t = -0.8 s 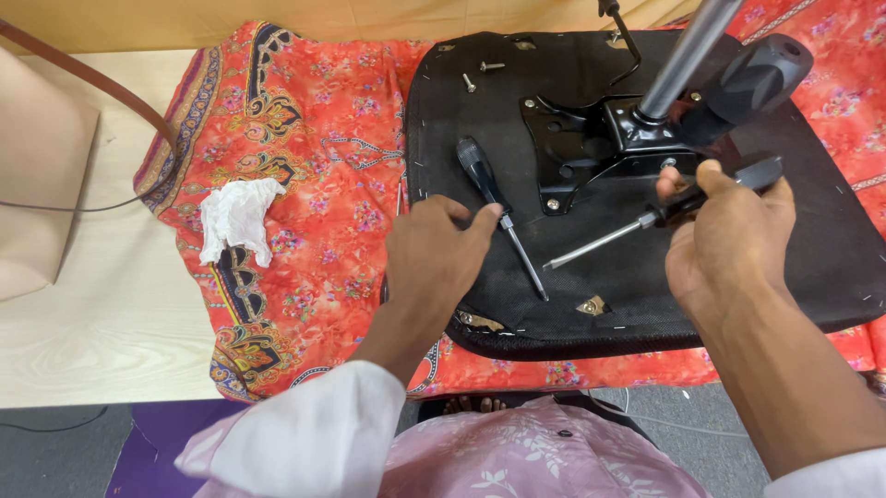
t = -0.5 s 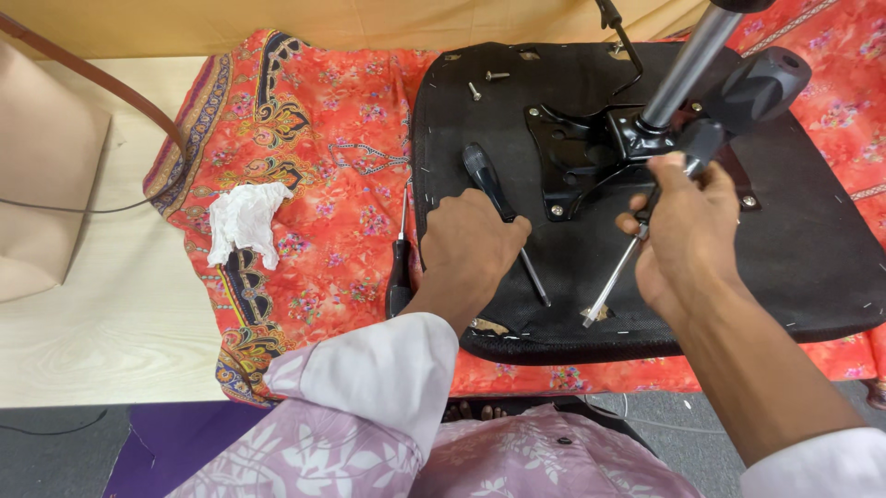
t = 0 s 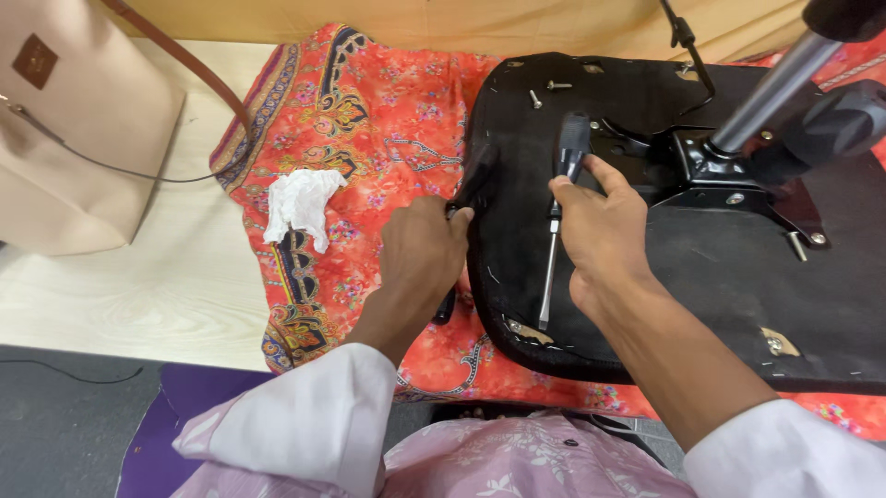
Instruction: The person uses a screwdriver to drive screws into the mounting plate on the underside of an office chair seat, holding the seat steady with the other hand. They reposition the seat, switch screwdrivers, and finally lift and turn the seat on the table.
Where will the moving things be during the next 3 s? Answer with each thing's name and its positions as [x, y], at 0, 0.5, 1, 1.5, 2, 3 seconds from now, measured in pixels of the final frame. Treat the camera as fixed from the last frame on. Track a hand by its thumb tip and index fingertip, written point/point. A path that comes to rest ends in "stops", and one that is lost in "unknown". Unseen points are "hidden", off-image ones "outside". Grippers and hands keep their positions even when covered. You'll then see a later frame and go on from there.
shorter black-handled screwdriver: [455, 205] [368, 261] [372, 264] [376, 261] [388, 272] hidden
long black-handled flathead screwdriver: [556, 214] [420, 258] [414, 270] [414, 270] hidden hidden
black office chair seat with mounting plate: [699, 221] [699, 221] [699, 221] [699, 221] [714, 238] [685, 237]
left hand: [467, 210]/[445, 225] [376, 271]/[356, 263] [380, 280]/[355, 265] [394, 265]/[350, 232] [515, 191]/[468, 170] [524, 143]/[465, 166]
right hand: [555, 183]/[576, 157] [418, 234]/[449, 204] [413, 241]/[427, 213] [412, 245]/[423, 236] [659, 239]/[686, 230] [794, 326]/[769, 341]

